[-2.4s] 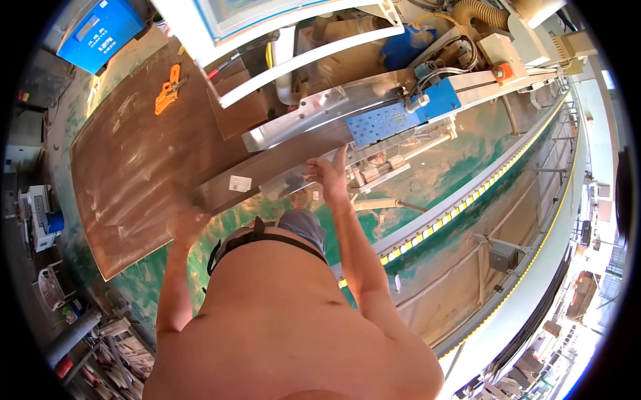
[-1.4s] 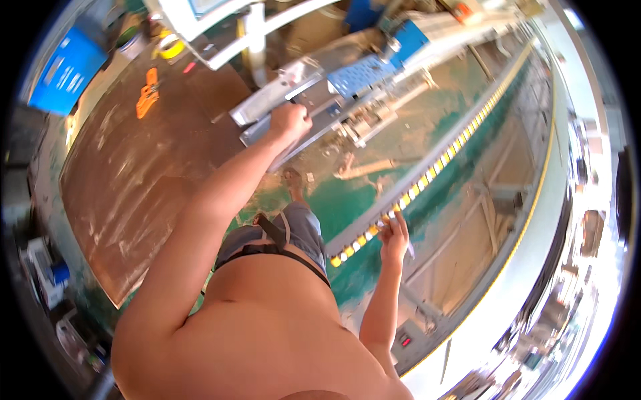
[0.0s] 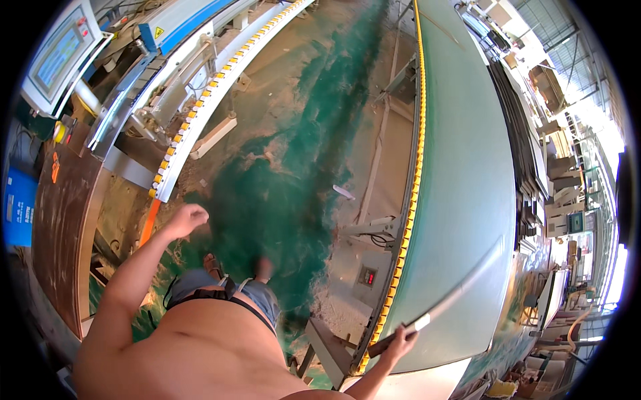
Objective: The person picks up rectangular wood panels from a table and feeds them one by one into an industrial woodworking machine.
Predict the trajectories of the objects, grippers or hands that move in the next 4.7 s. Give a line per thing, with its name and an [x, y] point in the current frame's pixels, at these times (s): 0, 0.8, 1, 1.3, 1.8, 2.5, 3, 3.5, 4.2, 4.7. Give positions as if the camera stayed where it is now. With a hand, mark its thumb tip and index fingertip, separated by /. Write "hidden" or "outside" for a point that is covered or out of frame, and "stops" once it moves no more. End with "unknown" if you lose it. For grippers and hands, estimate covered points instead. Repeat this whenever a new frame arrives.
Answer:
narrow brown wood panel with label: [448, 301] [103, 226] [101, 204] [104, 185] [106, 178] [113, 158] [123, 126] [120, 121] [126, 103] hidden
left hand: [205, 217]/[205, 218] [81, 278]/[84, 273] [85, 280]/[89, 275] [88, 267]/[94, 263] [85, 269]/[91, 268] [88, 263]/[76, 260] [88, 230]/[80, 220] [96, 184]/[87, 171] [119, 147]/[108, 136] [164, 279]/[164, 287]
right hand: [403, 326]/[413, 322] [149, 161]/[140, 158] [137, 137]/[130, 136] [133, 125]/[140, 113] [123, 131]/[141, 116] [139, 110]/[141, 109] [161, 82]/[159, 79] [162, 141]/[163, 138] [230, 235]/[236, 228] [334, 240]/[337, 235]

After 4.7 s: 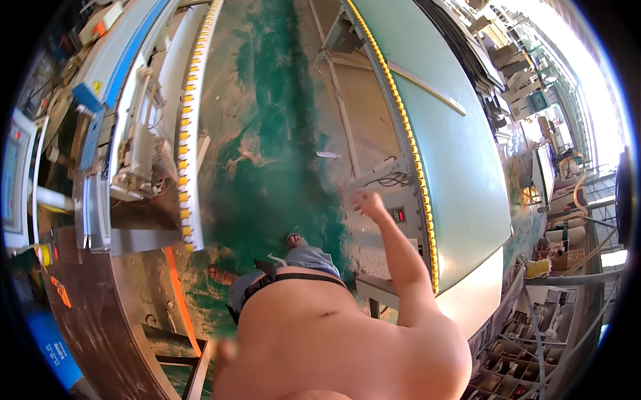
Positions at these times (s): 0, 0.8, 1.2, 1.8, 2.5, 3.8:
narrow brown wood panel with label: [429, 89] [440, 132] [445, 161] [449, 208] [192, 231] [94, 257]
left hand: [220, 321]/[224, 327] [240, 278]/[235, 280] [246, 322]/[245, 325] [260, 273]/[256, 274] [133, 277]/[136, 270] [151, 356]/[132, 353]
right hand: [358, 199]/[356, 194] [404, 124]/[404, 125] [404, 133]/[404, 135] [447, 196]/[458, 212] [286, 219]/[259, 207] [113, 201]/[120, 174]

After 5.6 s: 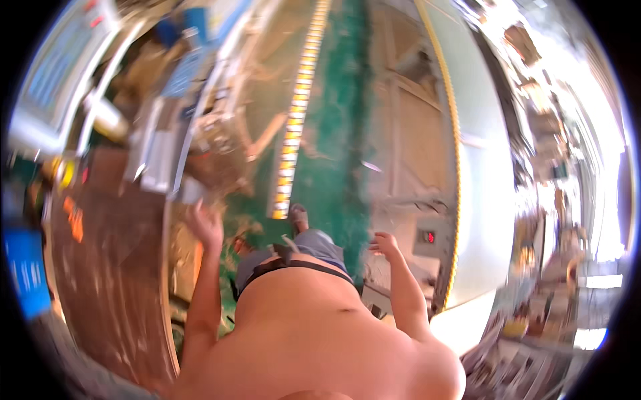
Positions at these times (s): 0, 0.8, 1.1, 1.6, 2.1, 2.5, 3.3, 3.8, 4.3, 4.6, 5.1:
narrow brown wood panel with label: hidden [478, 191] [477, 206] [438, 137] [214, 254] [161, 240] [151, 213] [164, 161] [167, 134] [167, 118] [173, 102]
left hand: [212, 212]/[200, 204] [290, 241]/[279, 235] [288, 258]/[279, 256] [234, 240]/[234, 241] [163, 311]/[162, 301] [170, 308]/[172, 301] [163, 305]/[137, 294] [160, 277]/[134, 269] [156, 269]/[135, 260] [155, 237]/[134, 226] [162, 180]/[151, 190]
right hand: [376, 236]/[375, 232] [459, 200]/[459, 210] [461, 201]/[472, 211] [443, 205]/[448, 190] [280, 197]/[249, 194] [189, 155]/[167, 152] [174, 152]/[188, 126] [197, 105]/[192, 102] [206, 87]/[202, 84] [223, 143]/[220, 140] [294, 188]/[291, 181]

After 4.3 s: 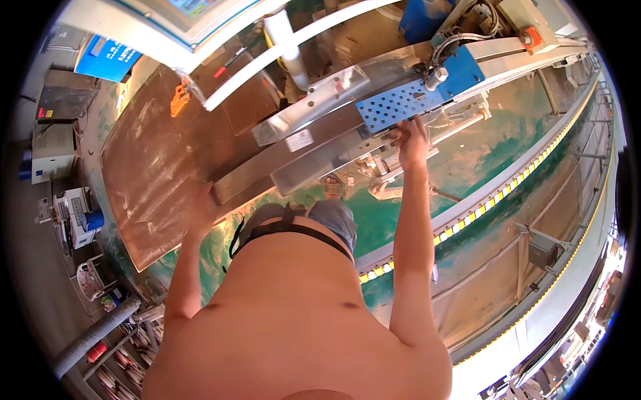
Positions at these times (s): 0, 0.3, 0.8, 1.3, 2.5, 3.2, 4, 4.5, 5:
narrow brown wood panel with label: [335, 125] [349, 113] [368, 114] hidden hidden hidden hidden hidden hidden
long brown wood panel with label: hidden hidden hidden hidden [451, 376] [254, 250] [260, 171] [292, 156] [331, 129]
left hand: [221, 205]/[211, 183] [244, 190]/[234, 166] [294, 158]/[276, 157] [299, 201]/[289, 202] [363, 305]/[363, 293] [174, 249]/[183, 239] [187, 232]/[194, 228] [197, 228]/[205, 225] [221, 208]/[231, 208]
right hand: [407, 124]/[407, 113] [369, 189]/[370, 178] [371, 277]/[376, 267] [383, 340]/[385, 335] [412, 383]/[420, 385] [338, 262]/[314, 242] [335, 147]/[362, 131] [361, 138]/[374, 124] [408, 117]/[413, 105]

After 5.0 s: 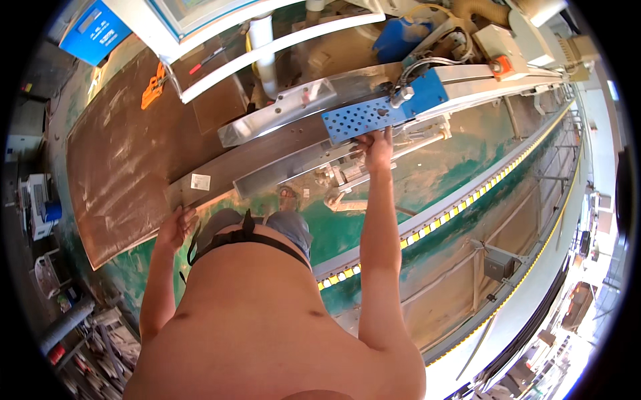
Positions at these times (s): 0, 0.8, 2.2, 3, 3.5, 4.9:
long brown wood panel with label: [295, 137] [342, 122] hidden hidden hidden hidden
long brown wood panel with label: [517, 330] [517, 330] outside [413, 326] [234, 217] [280, 148]
left hand: [180, 208]/[189, 209] [264, 155]/[279, 162] [273, 283]/[268, 279] [270, 261]/[272, 252] [144, 233]/[151, 226] [148, 230]/[157, 231]
right hand: [371, 131]/[377, 120] [321, 271]/[326, 259] [375, 381]/[375, 383] [364, 373]/[381, 368] [281, 241]/[254, 219] [347, 140]/[351, 133]

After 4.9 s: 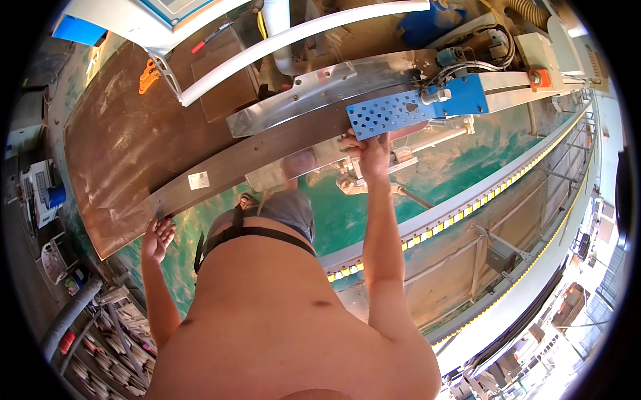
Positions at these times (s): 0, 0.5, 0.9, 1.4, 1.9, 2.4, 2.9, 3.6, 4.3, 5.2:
long brown wood panel with label: [295, 137] [315, 122] [348, 113] [348, 96] hidden hidden hidden hidden hidden hidden
short brown wood panel with drilled holes: [480, 343] [480, 343] [480, 343] [480, 343] [352, 385] [349, 391] [326, 278] [256, 150] [257, 151] [344, 113]
left hand: [154, 219]/[164, 218] [189, 195]/[200, 196] [235, 170]/[245, 171] [288, 120]/[297, 124] [233, 221]/[237, 222] [285, 268]/[284, 265] [274, 259]/[282, 240] [187, 189]/[202, 181] [184, 204]/[183, 201] [266, 169]/[253, 168]
right hand: [368, 130]/[373, 122] [393, 128]/[400, 115] [319, 229]/[323, 214] [331, 316]/[336, 305] [347, 373]/[343, 375] [351, 381]/[347, 386] [331, 333]/[341, 330] [303, 171]/[321, 157] [296, 156]/[331, 142] [397, 121]/[400, 115]

